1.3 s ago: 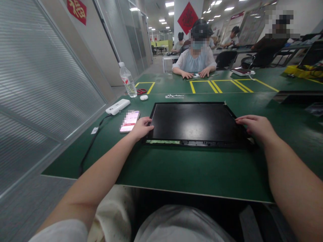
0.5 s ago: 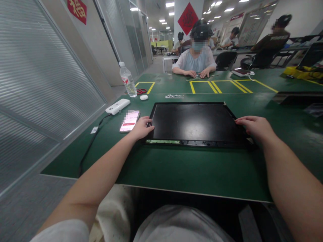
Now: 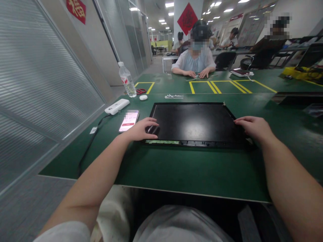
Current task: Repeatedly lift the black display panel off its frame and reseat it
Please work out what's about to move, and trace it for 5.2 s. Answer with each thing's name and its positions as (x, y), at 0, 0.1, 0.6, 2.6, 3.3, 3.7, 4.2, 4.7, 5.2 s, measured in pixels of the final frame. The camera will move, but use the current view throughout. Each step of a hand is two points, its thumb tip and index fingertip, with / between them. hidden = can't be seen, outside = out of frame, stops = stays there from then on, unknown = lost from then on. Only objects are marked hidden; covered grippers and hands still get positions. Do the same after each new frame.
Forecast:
left hand: (157, 139)/(159, 128) (156, 139)/(159, 128) (156, 139)/(160, 127) (152, 126)/(154, 121) (149, 125)/(151, 124) (148, 126)/(152, 124) (147, 123)/(152, 119) (150, 122)/(151, 115) (150, 121)/(149, 115)

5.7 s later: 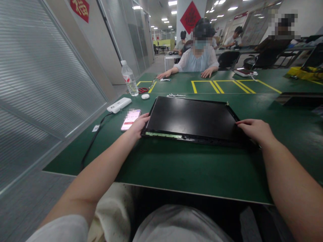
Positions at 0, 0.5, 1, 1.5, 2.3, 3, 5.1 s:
black display panel: (193, 117) (192, 116) (193, 117) (193, 117) (193, 113) (199, 107) (272, 110)
left hand: (156, 116)/(151, 112) (156, 118)/(155, 112) (152, 116)/(155, 113) (156, 119)/(155, 115) (155, 116)/(156, 109) (149, 113)/(150, 106) (159, 130)/(163, 125)
right hand: (239, 125)/(236, 126) (238, 126)/(236, 126) (239, 125)/(236, 126) (238, 125)/(236, 125) (237, 124)/(238, 120) (258, 109)/(247, 112) (279, 121)/(300, 117)

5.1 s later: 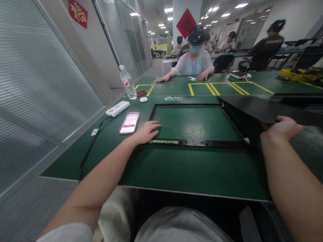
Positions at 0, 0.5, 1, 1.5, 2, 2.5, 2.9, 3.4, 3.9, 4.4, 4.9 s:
black display panel: (265, 110) (264, 112) (264, 114) (264, 114) (263, 108) (235, 105) (208, 108) (192, 113) (188, 112) stops
left hand: (158, 132)/(162, 127) (158, 132)/(161, 127) (158, 132)/(161, 127) (158, 132)/(161, 127) (158, 129)/(161, 125) (154, 119)/(153, 114) (145, 114)/(150, 111) (141, 114)/(142, 109) (140, 112)/(142, 106) (144, 114)/(145, 108) (145, 115)/(145, 110)

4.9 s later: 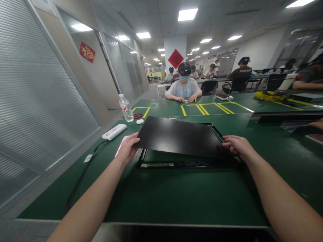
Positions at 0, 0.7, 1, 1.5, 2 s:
left hand: (141, 140)/(141, 134) (143, 142)/(141, 136) (144, 143)/(142, 136) (147, 144)/(145, 138) (147, 146)/(146, 140)

